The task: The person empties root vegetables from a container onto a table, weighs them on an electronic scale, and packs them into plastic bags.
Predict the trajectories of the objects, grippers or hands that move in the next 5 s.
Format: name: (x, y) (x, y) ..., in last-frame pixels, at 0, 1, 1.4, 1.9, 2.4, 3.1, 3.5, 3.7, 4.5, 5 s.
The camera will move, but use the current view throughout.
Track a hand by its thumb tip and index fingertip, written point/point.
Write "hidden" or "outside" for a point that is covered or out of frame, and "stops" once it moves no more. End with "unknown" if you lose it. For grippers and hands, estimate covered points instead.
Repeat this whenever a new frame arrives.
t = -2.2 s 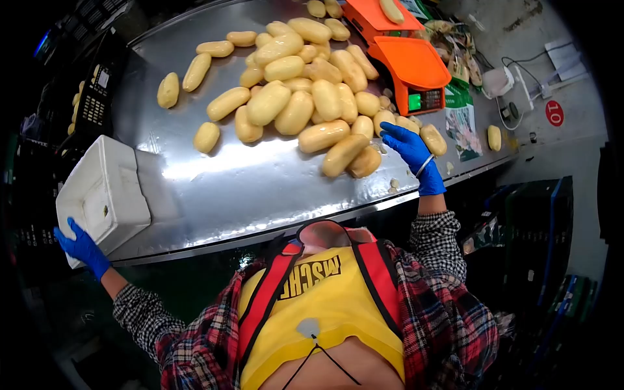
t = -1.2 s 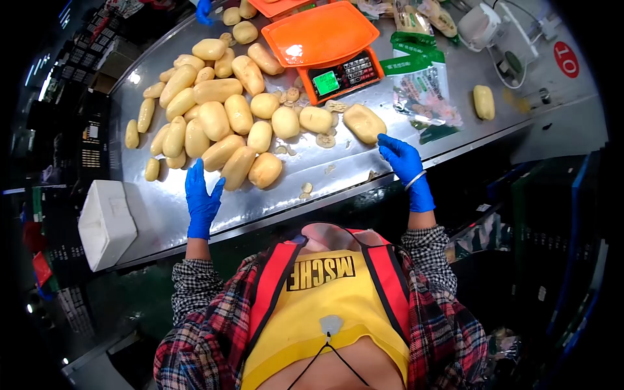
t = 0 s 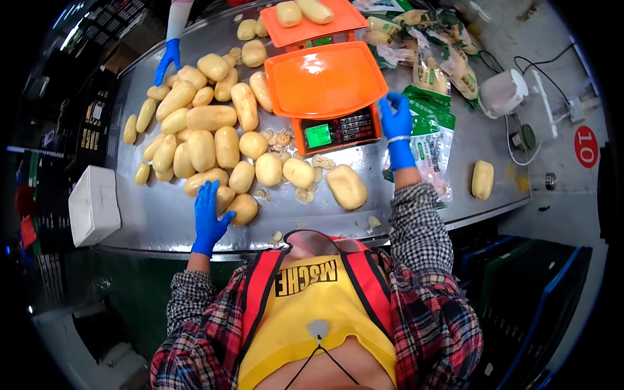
left hand: (235, 212)/(215, 183) (230, 210)/(210, 180) (230, 211)/(208, 180) (228, 209)/(206, 178) (226, 202)/(204, 174) (225, 199)/(204, 172) (225, 200)/(204, 173) (225, 201)/(204, 174) stops
right hand: (381, 99)/(387, 97) (372, 79)/(390, 68) (354, 95)/(372, 66) (334, 118)/(332, 84) (323, 108)/(315, 76) (325, 131)/(304, 99) (347, 131)/(348, 93) (323, 137)/(322, 97) (311, 133)/(300, 112) (298, 125)/(299, 115)

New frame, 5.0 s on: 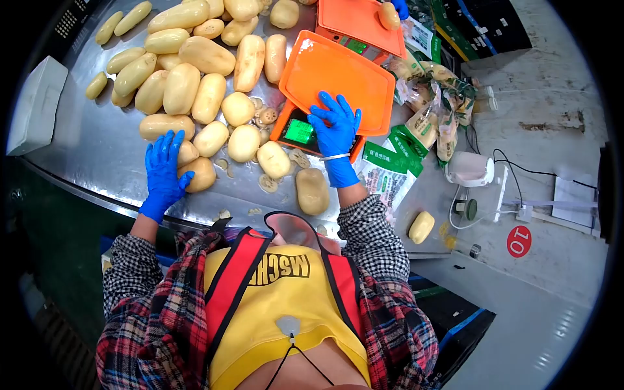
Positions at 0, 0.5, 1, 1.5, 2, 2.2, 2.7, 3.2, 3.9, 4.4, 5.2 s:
long peeled root vegetable: (187, 152) (187, 152) (187, 152) (187, 152) (187, 152) (187, 152) (187, 152) (187, 152) (280, 136) (349, 143) (434, 231)
clear and green plastic bag: (384, 181) (384, 181) (384, 181) (384, 181) (384, 181) (384, 181) (384, 181) (384, 181) (384, 181) (384, 181) (412, 179)
left hand: (191, 171)/(180, 133) (170, 167)/(152, 136) (154, 236)/(145, 237) (161, 238)/(153, 239) (154, 200)/(145, 194) (140, 173)/(130, 164) (133, 139)/(116, 122) (197, 146)/(196, 123) (274, 153)/(273, 115) (320, 104)/(323, 120) (399, 226)/(413, 209)
right hand: (308, 119)/(312, 110) (197, 160)/(190, 147) (162, 193)/(160, 185) (172, 193)/(164, 181) (163, 181)/(156, 179) (171, 128)/(149, 154) (174, 154)/(172, 146) (213, 153)/(203, 130) (306, 131)/(301, 123) (346, 163)/(363, 134) (424, 234)/(446, 245)

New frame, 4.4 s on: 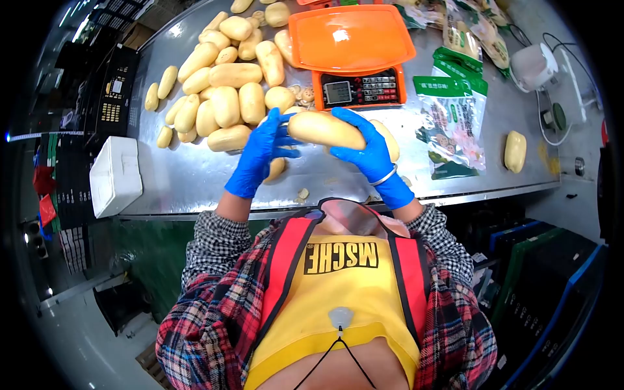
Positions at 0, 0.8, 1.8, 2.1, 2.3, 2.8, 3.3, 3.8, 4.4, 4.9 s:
long peeled root vegetable: (327, 130) (494, 176) (472, 174) (461, 168) (445, 134) (375, 42) (358, 37) (361, 38) (363, 38) (358, 34)
clear and green plastic bag: (449, 127) (464, 126) (467, 117) (481, 118) (451, 86) (368, 24) (350, 28) (355, 24) (353, 48) (356, 53)
left hand: (276, 110)/(297, 118) (450, 180)/(459, 154) (456, 140)/(454, 140) (462, 153)/(462, 148) (453, 130)/(452, 126) (383, 98)/(386, 91) (358, 89)/(325, 51) (351, 88)/(326, 50) (350, 95)/(338, 59) (355, 104)/(341, 70)
right hand: (333, 153)/(339, 111) (479, 181)/(509, 187) (468, 182)/(469, 172) (462, 169)/(453, 162) (453, 140)/(441, 136) (384, 74)/(370, 70) (346, 68)/(353, 56) (358, 68)/(356, 62) (353, 58)/(351, 55) (360, 66)/(360, 60)

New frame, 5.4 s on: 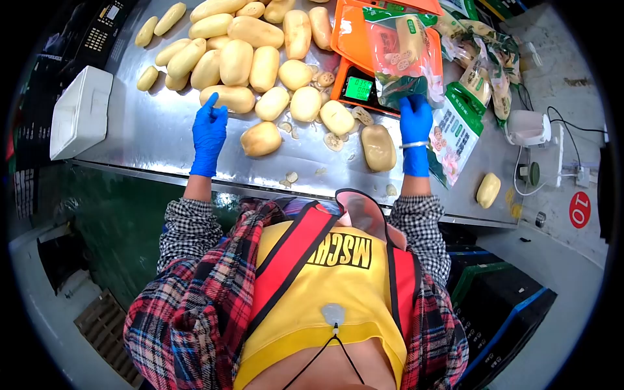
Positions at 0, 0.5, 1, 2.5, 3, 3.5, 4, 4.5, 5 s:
long peeled root vegetable: (410, 39) (410, 39) (410, 39) (411, 35) (410, 40) (410, 40) (417, 240) (383, 358) hidden
short round tan root vegetable: (261, 138) (264, 137) (391, 138) (395, 32) (394, 33) (394, 33) (399, 250) (368, 366) hidden
clear and green plastic bag: (403, 57) (405, 58) (405, 58) (405, 52) (404, 59) (404, 59) (467, 209) (378, 380) (378, 379)
left hand: (227, 110)/(217, 95) (274, 150)/(259, 118) (352, 117)/(341, 81) (391, 131)/(383, 144) (366, 146)/(354, 162) (391, 74)/(394, 113) (470, 231)/(459, 238) (414, 375)/(396, 370) (412, 340)/(405, 338)
right hand: (402, 99)/(404, 94) (363, 146)/(364, 136) (403, 145)/(397, 128) (397, 62)/(403, 54) (420, 152)/(426, 140) (422, 204)/(429, 195) (406, 295)/(439, 310) (376, 389)/(380, 388) outside

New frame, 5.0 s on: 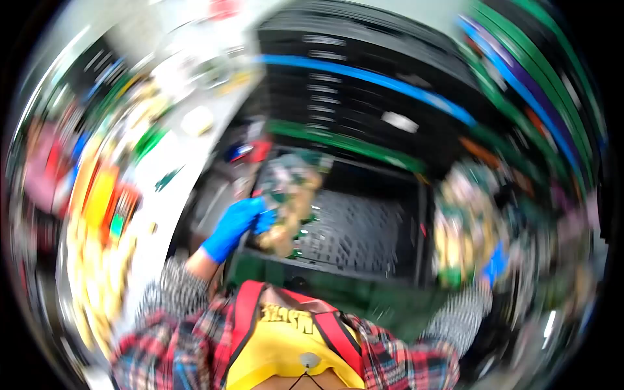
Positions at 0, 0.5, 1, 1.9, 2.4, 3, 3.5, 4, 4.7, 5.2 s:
large long peeled root vegetable: (72, 280) (72, 280) (72, 280) (73, 276) (76, 266) (96, 247) (131, 201) (178, 175) (158, 175) (173, 180)
clear and green plastic bag: (155, 163) (155, 163) (155, 163) (155, 163) (155, 163) (155, 163) (155, 163) (155, 163) (148, 162) (140, 162)
left hand: (260, 203)/(269, 213) (158, 240)/(161, 236) (94, 292)/(80, 300) (71, 274)/(72, 283) (67, 274)/(77, 264) (91, 266)/(105, 252) (118, 195)/(120, 195) (163, 193)/(156, 182) (157, 178)/(154, 176) (163, 174)/(159, 169)
right hand: (504, 245)/(512, 239) (388, 168)/(400, 155) (139, 234)/(131, 226) (115, 242)/(110, 237) (81, 267)/(75, 249) (97, 258)/(94, 240) (134, 213)/(132, 187) (176, 185)/(182, 173) (158, 185)/(161, 174) (171, 188)/(178, 178)

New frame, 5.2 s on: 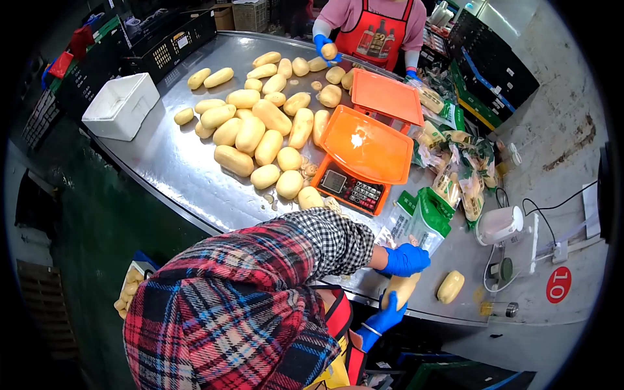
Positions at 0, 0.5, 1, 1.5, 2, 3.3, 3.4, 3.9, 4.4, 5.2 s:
large long peeled root vegetable: (402, 287) (433, 243) (387, 193) (372, 188) (375, 172) (373, 139) (377, 141) (383, 136) stops
clear and green plastic bag: (425, 226) (450, 155) (344, 124) (369, 109) (355, 121) (368, 124) (370, 139) (376, 145) stops
oblong peeled root vegetable: (234, 161) (234, 161) (234, 161) (234, 161) (234, 161) (234, 161) (234, 161) (234, 161) (240, 163) (240, 177)
left hand: (411, 272)/(416, 265) (445, 219)/(442, 218) (363, 150)/(361, 147) (374, 173)/(380, 168) (371, 152)/(378, 141) (351, 173)/(357, 137) (362, 191)/(377, 160) (343, 185)/(350, 147) (237, 153)/(221, 127) (227, 179)/(231, 157)
right hand: (394, 294)/(403, 291) (429, 259)/(431, 248) (386, 208)/(388, 205) (369, 187)/(375, 185) (381, 177)/(377, 177) (379, 159)/(375, 155) (379, 156)/(378, 151) (381, 154)/(381, 148) (381, 185)/(387, 174) (327, 211)/(328, 204)

